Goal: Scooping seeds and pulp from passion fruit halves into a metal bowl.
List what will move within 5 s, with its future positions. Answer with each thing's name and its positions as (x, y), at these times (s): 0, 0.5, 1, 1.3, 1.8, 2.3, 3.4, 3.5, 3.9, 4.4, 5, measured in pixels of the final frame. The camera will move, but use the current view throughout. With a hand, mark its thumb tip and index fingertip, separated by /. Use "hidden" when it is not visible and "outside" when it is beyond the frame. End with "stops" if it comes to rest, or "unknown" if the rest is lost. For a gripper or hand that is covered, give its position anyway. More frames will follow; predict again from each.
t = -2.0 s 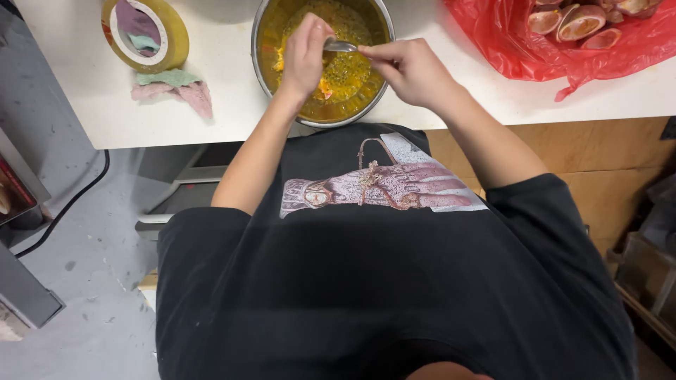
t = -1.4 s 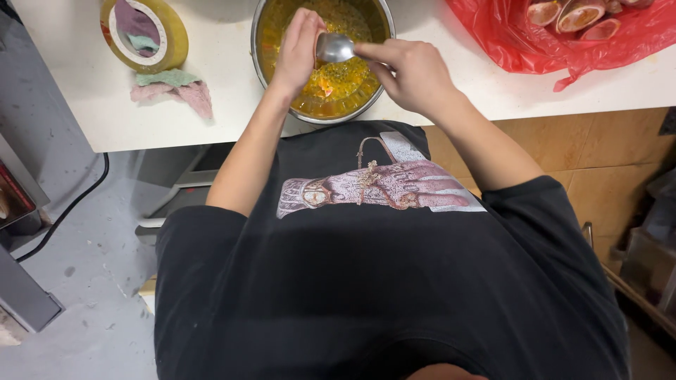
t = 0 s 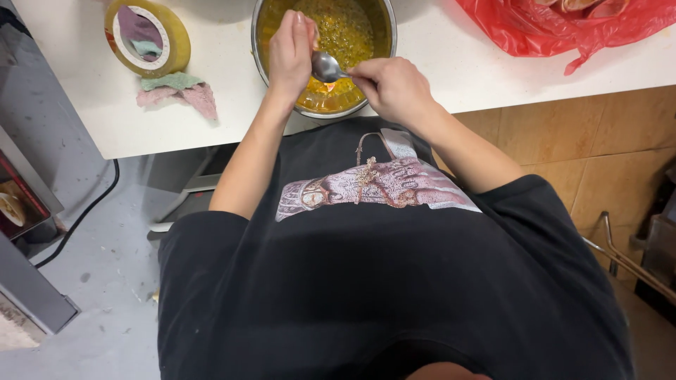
metal spoon: (341, 73) (355, 56) (345, 57) (351, 48) (371, 73) (327, 80) (321, 82) (322, 81) (323, 77) (343, 75) (321, 86)
passion fruit half: (312, 36) (312, 40) (312, 32) (317, 33) (304, 49) (296, 55) (299, 58) (298, 58) (303, 58) (298, 56) (303, 61)
left hand: (300, 18)/(311, 32) (301, 18)/(308, 37) (297, 7)/(310, 27) (305, 12)/(314, 31) (302, 31)/(300, 40) (291, 34)/(285, 45) (291, 29)/(282, 45) (289, 29)/(282, 46) (294, 29)/(291, 47) (290, 35)/(291, 43) (314, 53)/(301, 50)
right hand: (357, 80)/(351, 73) (367, 66)/(363, 58) (362, 78)/(354, 64) (360, 61)/(358, 52) (385, 79)/(384, 74) (341, 86)/(337, 80) (330, 90)/(329, 83) (331, 90)/(331, 82) (334, 90)/(333, 81) (355, 85)/(353, 80) (328, 94)/(325, 84)

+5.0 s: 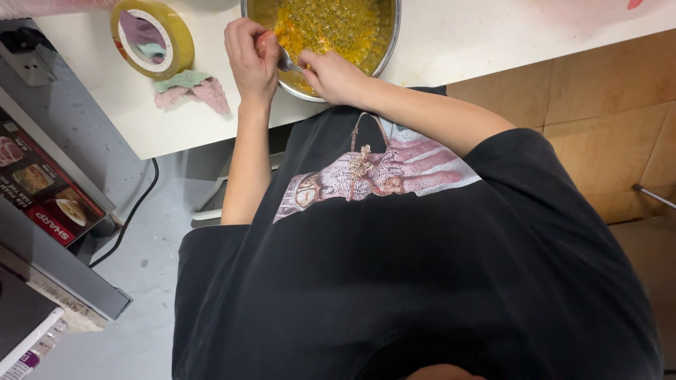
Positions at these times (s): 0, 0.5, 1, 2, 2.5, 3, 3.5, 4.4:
metal spoon: (295, 66) (305, 54) (283, 68) (296, 57) (285, 62) (301, 45) (297, 50) (305, 47)
passion fruit half: (265, 44) (256, 41) (255, 42) (254, 39) (255, 41) (247, 40) (259, 34) (259, 38)
left hand: (274, 33)/(262, 33) (246, 26)/(248, 26) (246, 25)/(243, 30) (239, 23)/(244, 25) (239, 20)/(243, 24) (221, 24)/(238, 24) (233, 17)/(252, 22) (231, 17)/(251, 17)
right hand: (303, 73)/(300, 64) (318, 62)/(317, 58) (296, 73)/(293, 65) (309, 66)/(309, 59) (299, 71)/(296, 61) (315, 56)/(315, 50) (314, 64)/(309, 58) (320, 61)/(312, 48)

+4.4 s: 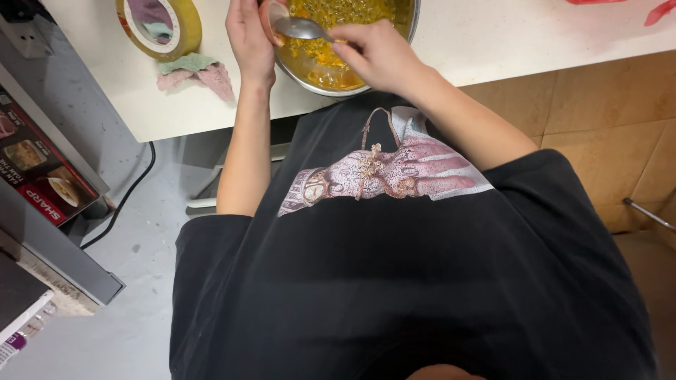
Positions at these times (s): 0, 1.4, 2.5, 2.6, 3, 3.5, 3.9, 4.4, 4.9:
metal spoon: (322, 34) (294, 38) (294, 45) (291, 40) (283, 40) (291, 43) (286, 42) (285, 44) (296, 44)
passion fruit half: (275, 21) (245, 17) (250, 17) (250, 18) (251, 18) (248, 16) (251, 20) (249, 20) (244, 20)
left hand: outside outside (225, 0)/(240, 2) (231, 2)/(241, 2) (240, 8)/(245, 2) (228, 7)/outside (239, 6)/(242, 1) (237, 9)/(240, 3) (219, 10)/(231, 3)
right hand: (337, 49)/(329, 36) (320, 59)/(297, 37) (317, 64)/(295, 43) (313, 62)/(293, 39) (305, 59)/(287, 38) (310, 63)/(295, 41) (309, 64)/(290, 41) (308, 65)/(289, 41) (313, 64)/(298, 42)

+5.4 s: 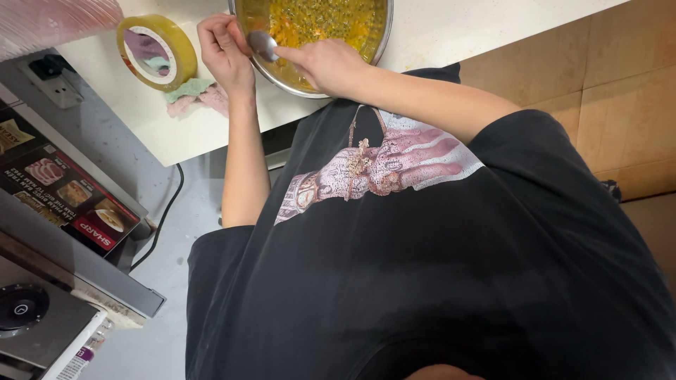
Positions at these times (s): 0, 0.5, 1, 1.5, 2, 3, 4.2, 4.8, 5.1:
metal spoon: (274, 52) (277, 51) (275, 54) (267, 53) (290, 33) outside outside outside outside
passion fruit half: (238, 38) (232, 38) (231, 38) (230, 40) (220, 28) hidden hidden hidden hidden
left hand: (219, 25)/(229, 22) (209, 28)/(221, 24) (211, 28)/(222, 24) (209, 29)/(220, 27) (182, 21)/(210, 11) outside outside outside outside
right hand: (299, 69)/(276, 49) (299, 68)/(280, 50) (297, 71)/(277, 52) (289, 70)/(269, 51) (310, 51)/(293, 31) outside outside outside outside

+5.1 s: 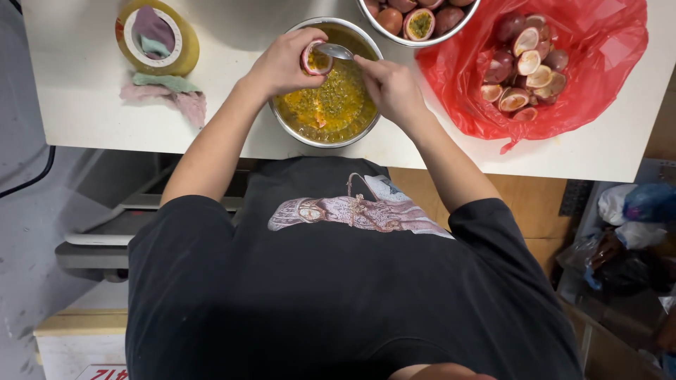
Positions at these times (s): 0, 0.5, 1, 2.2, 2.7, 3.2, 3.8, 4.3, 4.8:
metal spoon: (350, 56) (323, 69) (314, 65) (308, 72) (310, 88) (322, 100) (310, 97) (316, 93) (320, 95)
passion fruit half: (316, 58) (302, 65) (292, 66) (291, 64) (283, 74) (277, 71) (283, 83) (282, 85) (278, 82)
left hand: (323, 77)/(323, 41) (304, 84)/(309, 54) (295, 89)/(299, 52) (285, 74)/(290, 55) (281, 83)/(282, 59) (283, 84)/(277, 58) (281, 91)/(286, 68) (282, 95)/(284, 72) (282, 93)/(279, 71)
right hand: (365, 77)/(355, 59) (345, 88)/(330, 69) (335, 90)/(324, 70) (325, 87)/(315, 74) (321, 99)/(313, 91) (329, 110)/(329, 103) (320, 106)/(319, 101) (323, 100)/(322, 98) (329, 106)/(328, 100)

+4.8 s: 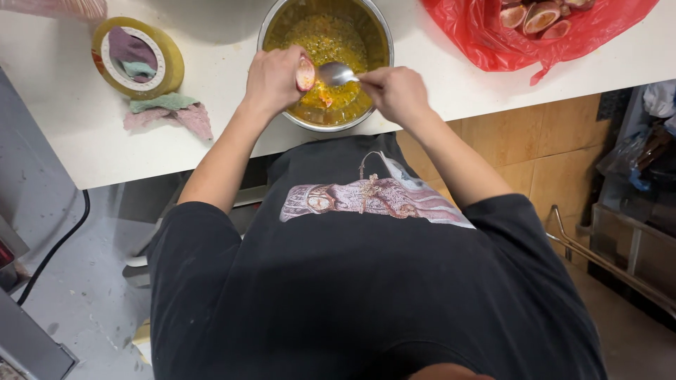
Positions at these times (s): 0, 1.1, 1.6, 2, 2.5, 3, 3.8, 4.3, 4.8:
metal spoon: (353, 77) (532, 8) (563, 54) (512, 36) (381, 39) (378, 49) (365, 50) stops
passion fruit half: hidden hidden hidden hidden (336, 40) (325, 50) (329, 43) (330, 46) (330, 55)
left hand: (310, 83)/(303, 60) (343, 55)/(334, 14) unknown
right hand: (365, 87)/(362, 80) (489, 14)/(511, 3) (521, 58)/(543, 52) (485, 60)/(498, 49) (402, 65)/(396, 52) (398, 69)/(389, 54) (389, 68)/(378, 57) (394, 70)/(377, 60) (393, 73)/(377, 60)

